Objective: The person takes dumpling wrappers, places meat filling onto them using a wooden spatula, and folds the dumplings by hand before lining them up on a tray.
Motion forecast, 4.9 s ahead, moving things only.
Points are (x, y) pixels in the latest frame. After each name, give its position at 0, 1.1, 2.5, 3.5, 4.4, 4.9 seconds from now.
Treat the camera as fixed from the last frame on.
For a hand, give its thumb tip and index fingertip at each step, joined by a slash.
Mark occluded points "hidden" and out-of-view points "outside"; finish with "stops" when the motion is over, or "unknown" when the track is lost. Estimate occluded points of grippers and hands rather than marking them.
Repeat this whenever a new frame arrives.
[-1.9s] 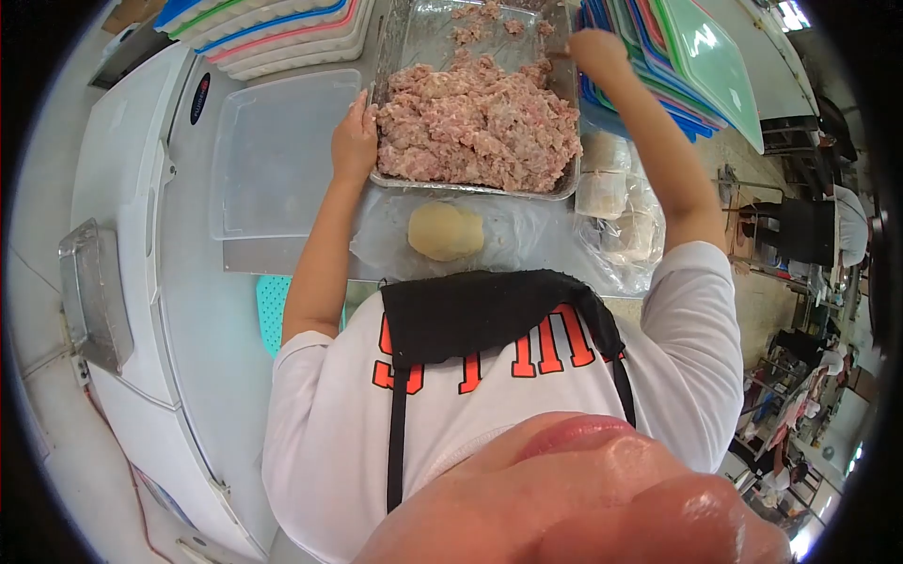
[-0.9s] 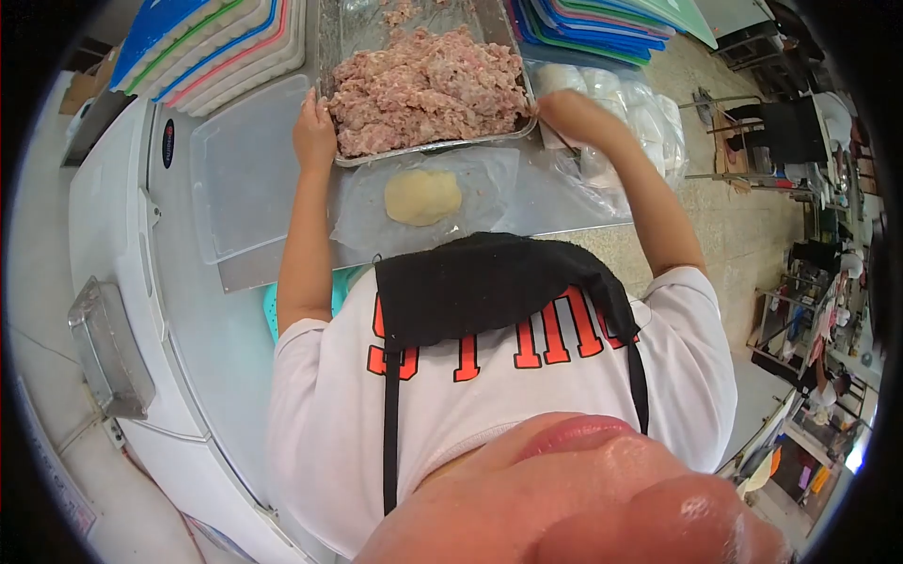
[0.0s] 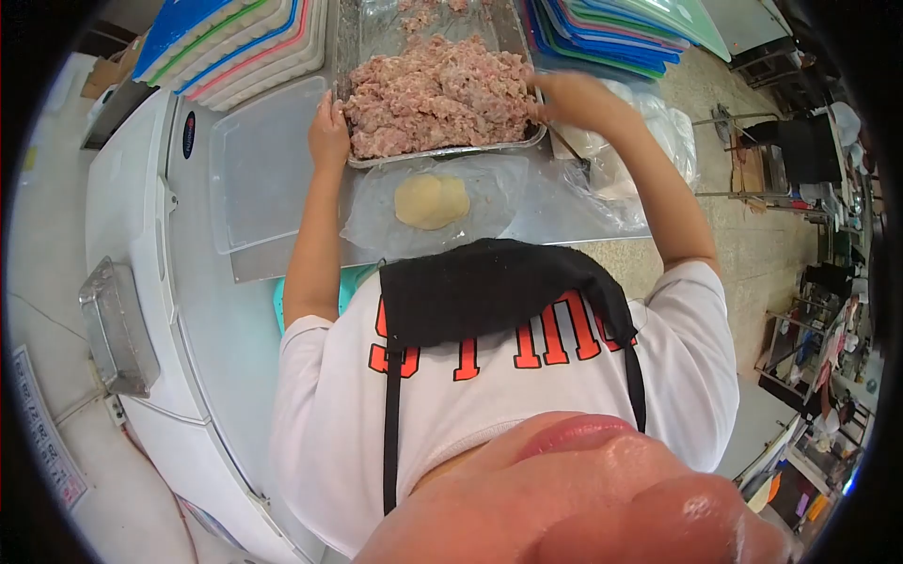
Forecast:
wooden spatula: (536, 93) outside outside (439, 14) outside outside
right hand: (547, 102)/(531, 85) outside outside (467, 13)/(465, 14) outside outside

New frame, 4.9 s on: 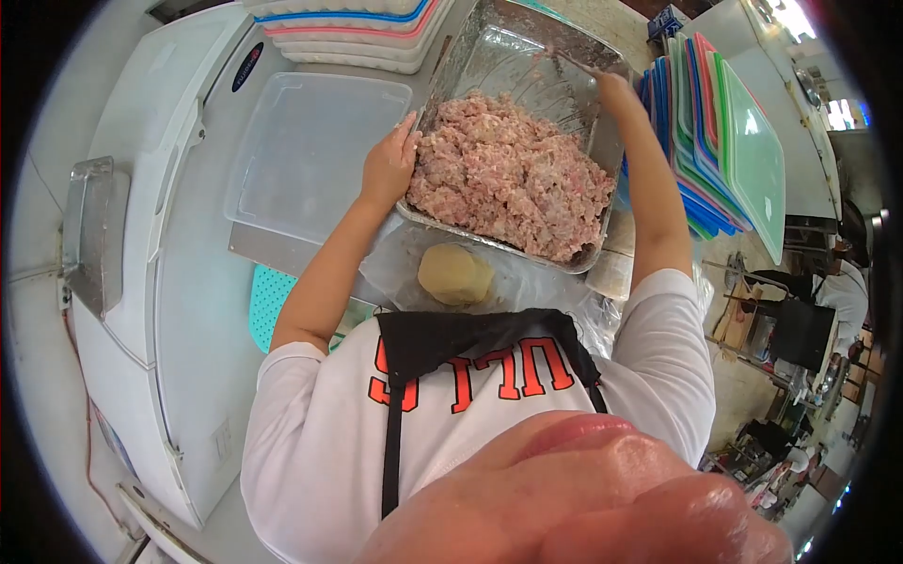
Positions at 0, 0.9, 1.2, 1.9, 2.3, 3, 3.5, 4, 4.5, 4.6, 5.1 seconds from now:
wooden spatula: (578, 65) (550, 94) (602, 123) (619, 109) (617, 104) (608, 228) (594, 227) (570, 154) (605, 169) (592, 186) (590, 207)
right hand: (600, 83)/(589, 71) (569, 106)/(559, 98) (629, 118)/(636, 121) (636, 119)/(636, 122) (634, 110)/(634, 112) (622, 257)/(622, 257) (582, 234)/(581, 239) (591, 173)/(595, 172) (647, 198)/(655, 196) (612, 208)/(617, 208) (609, 223)/(610, 223)

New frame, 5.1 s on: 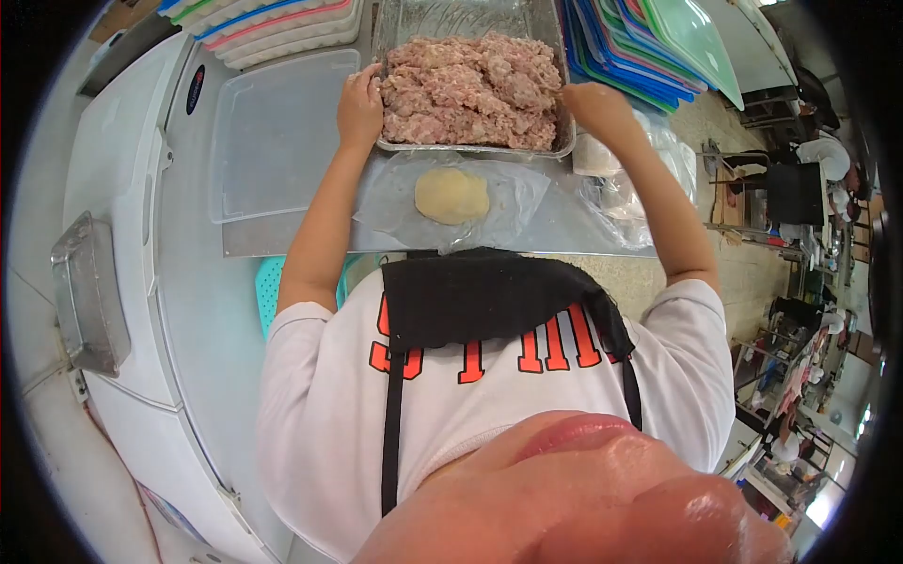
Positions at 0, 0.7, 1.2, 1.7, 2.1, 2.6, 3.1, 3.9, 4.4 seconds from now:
wooden spatula: (550, 92) (500, 91) (532, 83) (513, 87) (549, 119) (551, 87) (491, 110) (541, 118) (568, 127)
round dumpling wrapper: hidden hidden hidden hidden hidden (468, 198) (450, 186) (474, 195) (465, 181)
left hand: (374, 80)/(378, 67) (374, 81)/(377, 65) (374, 82)/(376, 64) (370, 82)/(365, 71) (377, 120)/(375, 96) (455, 198)/(448, 175) (443, 192)/(438, 164) (468, 215)/(472, 206) (487, 209)/(489, 203)
right hand: (572, 99)/(574, 100) (547, 108)/(556, 111) (582, 104)/(582, 103) (553, 88)/(555, 90) (569, 126)/(574, 125) (595, 78)/(598, 79) (502, 130)/(504, 127) (584, 111)/(592, 113) (571, 147)/(579, 147)

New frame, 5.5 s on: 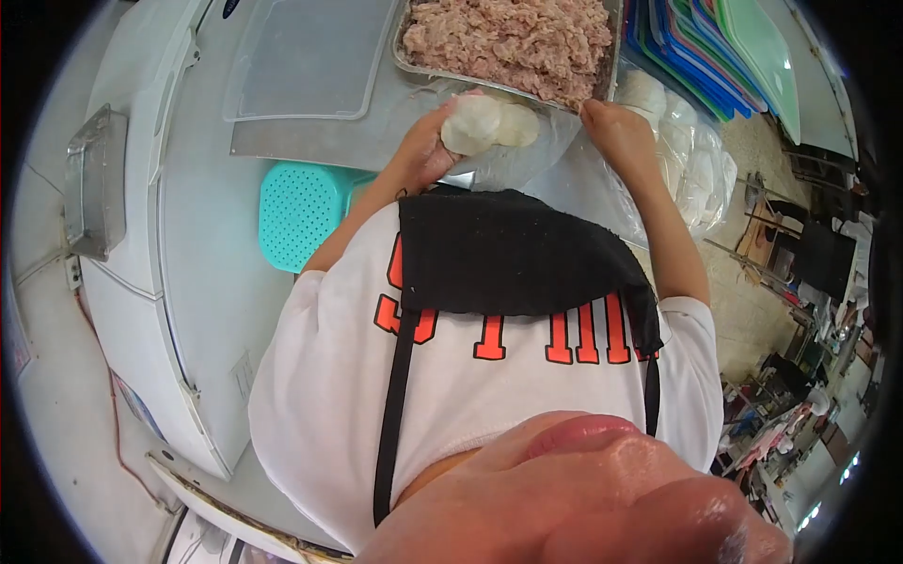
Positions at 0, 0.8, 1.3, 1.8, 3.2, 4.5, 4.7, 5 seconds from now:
wooden spatula: (593, 82) (578, 46) (562, 27) (599, 57) (591, 38) (570, 45) (554, 8) (503, 8)
round dumpling wrapper: (471, 124) (510, 36) (509, 20) (534, 33) (564, 31) (503, 19) outside outside
left hand: (459, 105)/(479, 95) (470, 4)/(508, 4) outside outside (583, 53)/(572, 25) (518, 39)/(514, 3) (493, 25)/outside outside
right hand: (584, 112)/(596, 118) (575, 48)/(560, 61) (602, 67)/(599, 54) (633, 87)/(625, 73) (640, 57)/(635, 72) (623, 75)/(618, 55) (610, 56)/(601, 39) (551, 48)/(549, 37)

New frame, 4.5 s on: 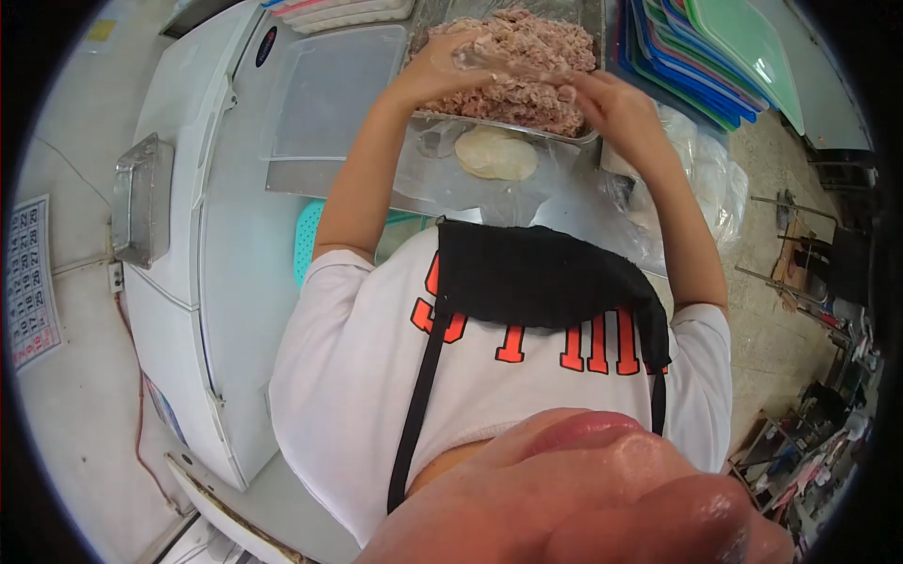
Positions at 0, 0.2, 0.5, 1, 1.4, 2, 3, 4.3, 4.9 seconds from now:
wooden spatula: (529, 72) (504, 40) (473, 49) (554, 69) (556, 70) hidden (551, 74) (593, 111) (538, 103)
round dumpling wrapper: (471, 59) (430, 46) (375, 42) (363, 48) (390, 38) (389, 36) (388, 36) (395, 39) (395, 39)
round dumpling wrapper: hidden hidden hidden hidden hidden hidden hidden (491, 151) (461, 141)
left hand: (488, 76)/(484, 43) (457, 67)/(461, 33) (372, 54)/(396, 37) (365, 56)/(370, 40) (391, 42)/(384, 17) (388, 37)/(372, 14) (392, 47)/(379, 18) (485, 166)/(487, 148) (450, 149)/(452, 138)
right hand: (583, 90)/(576, 72) (559, 74)/(554, 60) (516, 79)/(517, 69) (559, 92)/(560, 90) (562, 95)/(561, 96) unknown

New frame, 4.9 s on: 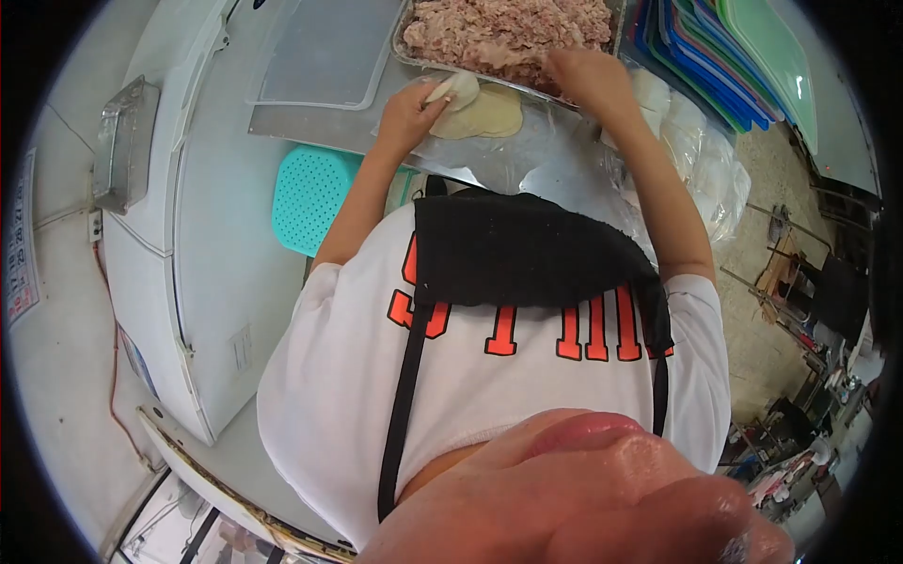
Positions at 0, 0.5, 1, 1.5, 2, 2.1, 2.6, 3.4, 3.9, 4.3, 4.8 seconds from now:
wooden spatula: (543, 63) (529, 22) (506, 27) (550, 22) (556, 27) (549, 14) (578, 24) (586, 5) outside (518, 17) outside
round dumpling wrapper: (456, 93) (460, 23) (460, 9) (472, 2) (487, 6) (472, 9) (509, 8) outside outside outside (479, 5)
left hand: (443, 100)/(447, 89) (428, 3)/outside outside outside (505, 35)/(495, 14) (505, 28)/(494, 12) (530, 32)/outside outside (470, 10)/outside (472, 10)/outside (492, 23)/outside
right hand: (547, 63)/(558, 67) (524, 26)/(521, 48) (554, 57)/(556, 48) (589, 38)/(583, 43) (604, 53)/(599, 43) (598, 55)/(592, 41) (621, 60)/(608, 45) (625, 42)/(614, 41) (552, 7)/outside (552, 39)/(542, 65) (591, 37)/(589, 22)

